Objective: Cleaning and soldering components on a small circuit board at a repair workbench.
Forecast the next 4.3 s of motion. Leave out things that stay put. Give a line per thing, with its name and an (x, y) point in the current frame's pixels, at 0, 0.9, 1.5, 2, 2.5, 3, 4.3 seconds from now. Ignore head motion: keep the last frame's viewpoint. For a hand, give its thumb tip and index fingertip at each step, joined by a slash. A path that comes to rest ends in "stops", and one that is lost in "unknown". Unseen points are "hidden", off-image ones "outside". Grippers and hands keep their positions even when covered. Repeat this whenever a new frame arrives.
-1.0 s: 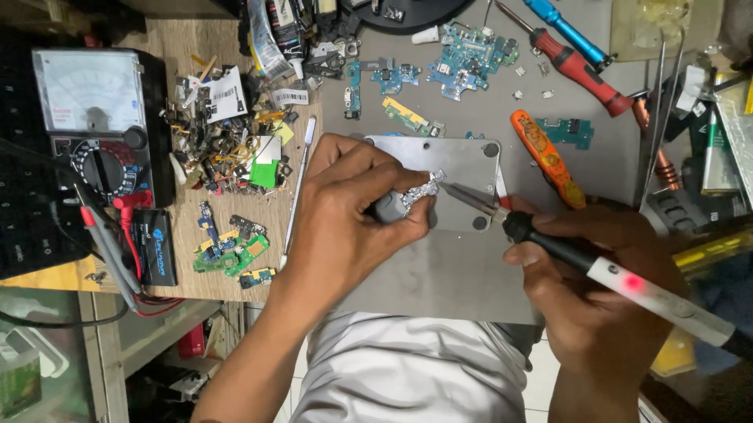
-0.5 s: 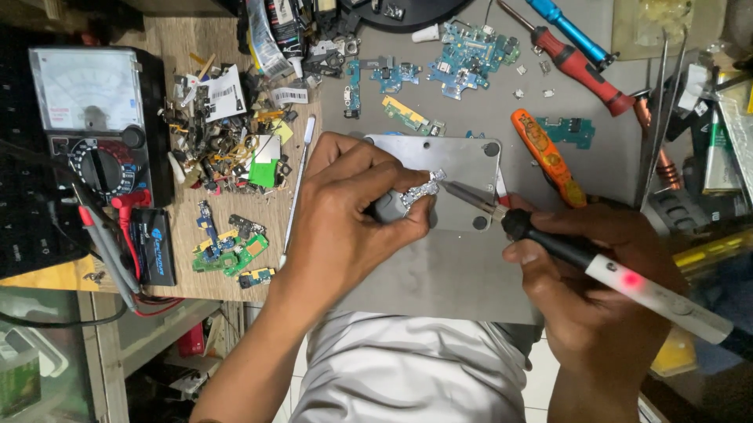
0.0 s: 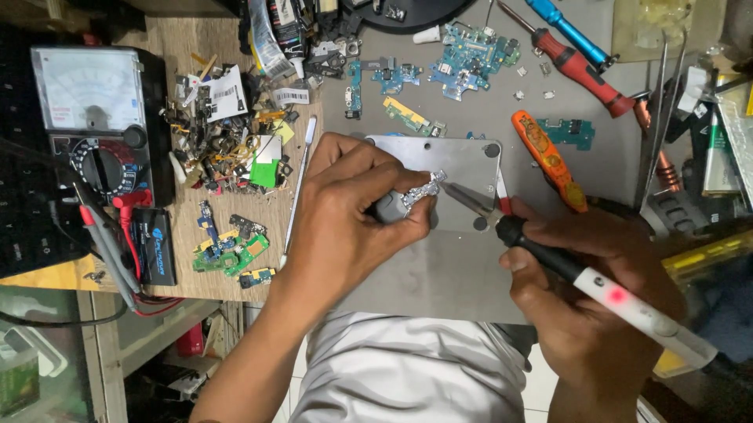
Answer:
soldering iron with black and white handle: (579, 277) (586, 268) (594, 264) (593, 263) (595, 260) (594, 259) (606, 250)
right hand: (512, 251)/(537, 227) (516, 250)/(544, 223) (527, 240)/(554, 223) (521, 235)/(546, 226) (527, 231)/(555, 222) (520, 233)/(548, 225) (535, 222)/(562, 209)

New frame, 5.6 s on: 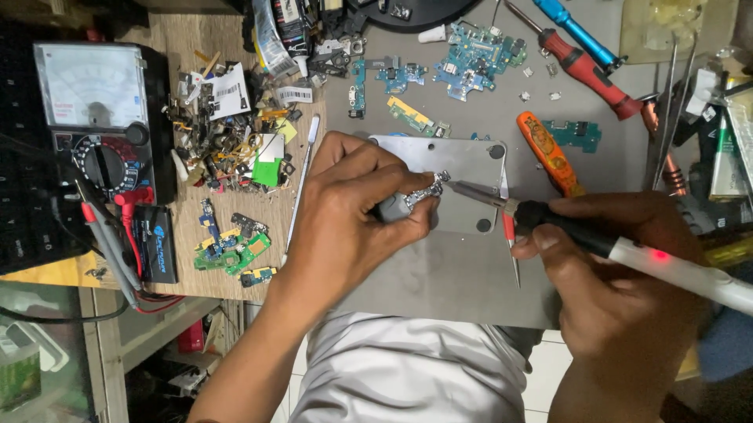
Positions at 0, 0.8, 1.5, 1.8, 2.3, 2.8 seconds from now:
soldering iron with black and white handle: (614, 248) (608, 252) (606, 248) (614, 245) (612, 242) outside
right hand: (544, 224)/(570, 207) (540, 227)/(562, 208) (540, 220)/(562, 207) (541, 227)/(559, 213) (539, 221)/(565, 199) (698, 238)/(739, 227)

